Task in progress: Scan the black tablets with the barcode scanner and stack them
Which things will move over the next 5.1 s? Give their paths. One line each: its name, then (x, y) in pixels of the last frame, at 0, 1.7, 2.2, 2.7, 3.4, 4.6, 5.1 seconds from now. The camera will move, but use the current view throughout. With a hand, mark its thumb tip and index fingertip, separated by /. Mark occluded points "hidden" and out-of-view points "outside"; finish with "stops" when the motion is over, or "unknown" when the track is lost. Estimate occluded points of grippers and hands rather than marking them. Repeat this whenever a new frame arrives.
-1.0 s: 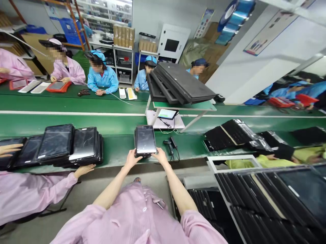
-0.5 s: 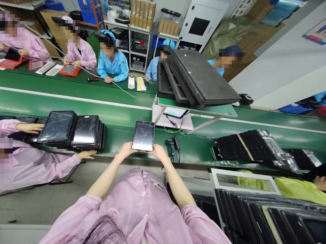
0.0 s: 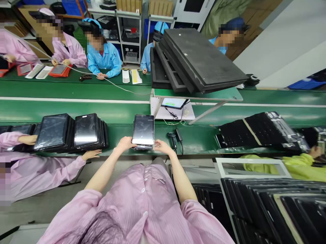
black barcode scanner: (172, 138) (156, 125) (154, 152) (150, 157) (151, 159) (150, 161) (157, 137)
left hand: (136, 146)/(132, 143) (138, 131)/(136, 130) (136, 131)/(136, 134) (136, 131)/(135, 136) (136, 131)/(135, 137) (135, 132)/(135, 133) (135, 132)/(135, 132)
right hand: (154, 148)/(156, 143) (153, 131)/(154, 128) (149, 151)/(151, 149) (143, 156)/(149, 153) (145, 159)/(150, 157) (145, 161)/(149, 159) (153, 141)/(156, 138)

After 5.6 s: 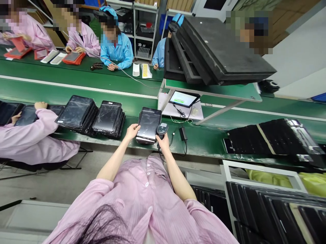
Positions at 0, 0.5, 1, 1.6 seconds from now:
black barcode scanner: (162, 131) (170, 131) stops
left hand: (140, 126)/(140, 126) (139, 128)/(139, 128) (139, 130)/(140, 130) (143, 141)/(141, 128)
right hand: (156, 135)/(160, 132) (165, 132)/(167, 133) (169, 128)/(172, 129) (149, 143)/(156, 128)

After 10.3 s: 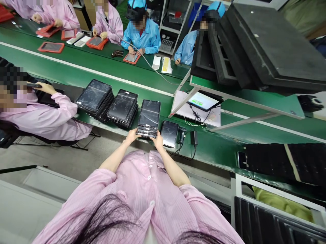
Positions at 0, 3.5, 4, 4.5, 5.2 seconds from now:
black barcode scanner: (182, 135) (149, 140) (148, 131) (150, 137) (148, 137)
right hand: (150, 137)/(156, 129) (145, 138)/(150, 138) (147, 135)/(150, 134) (147, 140)/(150, 141) (145, 139)/(148, 139)

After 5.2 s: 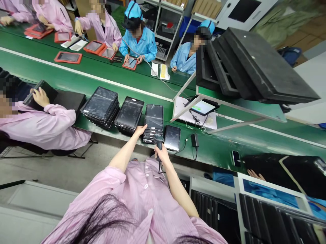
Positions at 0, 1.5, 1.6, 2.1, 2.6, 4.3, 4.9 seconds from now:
black barcode scanner: (159, 144) (187, 143) (187, 143) (187, 138) stops
left hand: (148, 125)/(147, 129) (145, 125)/(144, 123) (146, 125)/(144, 123) (145, 129)/(141, 126) (148, 135)/(146, 126) unknown

